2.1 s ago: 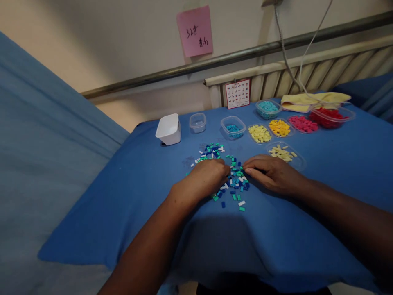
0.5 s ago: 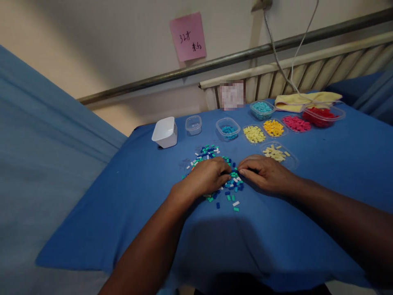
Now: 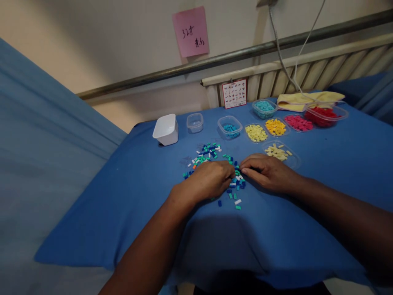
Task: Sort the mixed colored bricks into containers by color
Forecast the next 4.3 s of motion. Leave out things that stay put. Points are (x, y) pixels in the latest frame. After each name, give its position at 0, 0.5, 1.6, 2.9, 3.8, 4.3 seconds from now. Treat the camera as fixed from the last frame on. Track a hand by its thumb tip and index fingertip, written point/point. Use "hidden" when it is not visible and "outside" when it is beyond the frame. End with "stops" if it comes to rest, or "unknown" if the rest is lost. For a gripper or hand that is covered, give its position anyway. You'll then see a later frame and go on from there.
left hand: (229, 179)/(233, 181) (227, 186)/(238, 184) (238, 185)/(238, 189) (222, 129)/(225, 122) (202, 171)/(207, 170) (205, 172)/(210, 171)
right hand: (244, 171)/(240, 175) (244, 172)/(241, 175) (244, 173)/(241, 176) (248, 176)/(241, 177) (248, 184)/(242, 184) (247, 184)/(245, 185)

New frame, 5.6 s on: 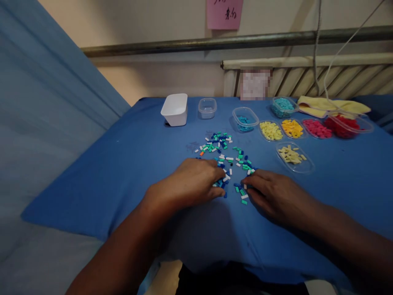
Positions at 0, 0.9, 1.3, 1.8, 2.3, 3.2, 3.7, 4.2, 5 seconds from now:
left hand: (222, 192)/(220, 185) (216, 189)/(220, 190) (215, 185)/(219, 187) (224, 184)/(223, 188) (246, 127)/(248, 127) (210, 165)/(217, 165) (206, 156)/(208, 157) (207, 158)/(211, 157) (209, 158)/(214, 154)
right hand: (249, 191)/(242, 188) (254, 191)/(249, 192) (251, 192)/(247, 193) (251, 192)/(248, 194) (249, 189)/(247, 191) (261, 121)/(259, 121) (236, 187)/(228, 188) (237, 192)/(234, 195) (236, 185)/(233, 188)

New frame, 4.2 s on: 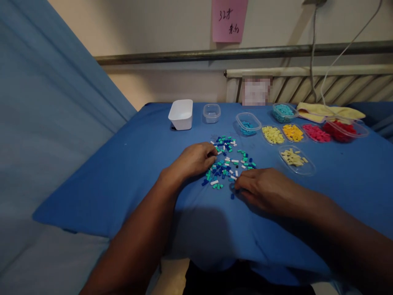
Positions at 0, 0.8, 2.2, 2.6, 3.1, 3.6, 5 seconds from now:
left hand: (214, 159)/(217, 159) (215, 159)/(220, 155) (213, 161)/(222, 159) (217, 165)/(222, 165) (223, 154)/(223, 148) (226, 153)/(225, 149) (226, 153)/(224, 154)
right hand: (244, 192)/(240, 195) (243, 185)/(239, 188) (231, 189)/(231, 193) (235, 175)/(233, 177) (246, 134)/(240, 130) (235, 156)/(232, 152) (224, 155)/(225, 149)

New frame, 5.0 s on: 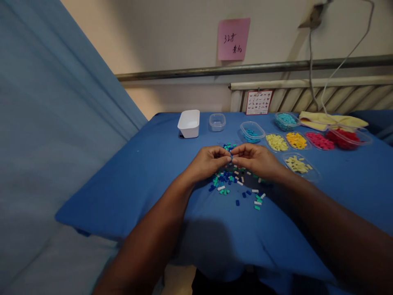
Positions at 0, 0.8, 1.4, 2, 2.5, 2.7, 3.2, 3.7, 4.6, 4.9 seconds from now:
small light blue brick: (232, 157) (254, 127) hidden hidden hidden hidden hidden hidden hidden hidden
left hand: (233, 158)/(230, 160) (210, 158)/(208, 159) (208, 167)/(207, 168) (227, 172)/(231, 174) (232, 177)/(235, 177) (233, 180)/(234, 180) (230, 164)/(232, 164) (229, 167)/(233, 166) (229, 146)/(227, 148) (216, 172)/(218, 174)
right hand: (231, 161)/(231, 155) (254, 128)/(254, 126) (263, 179)/(257, 180) (261, 180)/(255, 181) (261, 181)/(254, 183) stops

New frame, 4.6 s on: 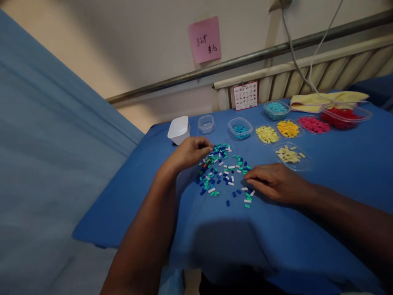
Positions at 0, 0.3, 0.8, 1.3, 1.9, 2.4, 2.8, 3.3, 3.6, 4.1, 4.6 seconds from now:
left hand: (213, 150)/(213, 152) (206, 177)/(209, 178) (204, 181)/(205, 184) (207, 189)/(217, 188) (208, 189)/(215, 190) (213, 190)/(212, 192) (211, 186)/(209, 188) (230, 138)/(229, 140) (240, 121)/(238, 124) (214, 172)/(213, 174) (210, 177)/(213, 178)
right hand: (248, 183)/(245, 183) (249, 182)/(244, 184) (248, 184)/(244, 185) (248, 184)/(244, 185) (249, 184)/(245, 184) (249, 184)/(245, 185) (249, 188)/(244, 189) (245, 191)/(241, 191) (247, 188)/(243, 188) stops

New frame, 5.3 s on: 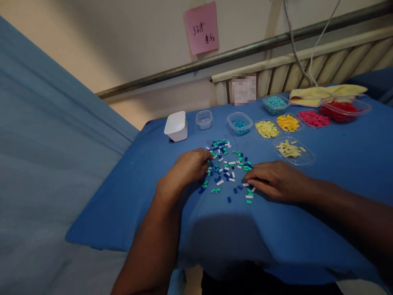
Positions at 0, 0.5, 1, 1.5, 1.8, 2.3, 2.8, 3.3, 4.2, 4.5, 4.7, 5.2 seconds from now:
pile of mixed blue, green and white bricks: (226, 169) (226, 169) (226, 169) (226, 169) (226, 169) (226, 169) (225, 175) (219, 169) (220, 165) (216, 165) (218, 165) (226, 161)
left hand: (206, 165)/(213, 163) (213, 174)/(213, 175) (214, 174)/(218, 174) (226, 131)/(225, 131) (234, 114)/(235, 110) (195, 159)/(191, 150) (227, 134)/(226, 128) (188, 138)/(194, 135) (177, 151)/(175, 146) (178, 152)/(177, 147) (178, 152)/(177, 147) (224, 169)/(230, 155)
right hand: (250, 184)/(244, 184) (250, 184)/(244, 185) (250, 184)/(245, 185) (249, 168)/(245, 170) (253, 165)/(248, 167) (242, 185)/(240, 161) (241, 192)/(234, 164) (233, 214)/(223, 179) (216, 172)/(217, 154) (218, 202)/(212, 174) (225, 217)/(214, 186) (226, 227)/(212, 199)

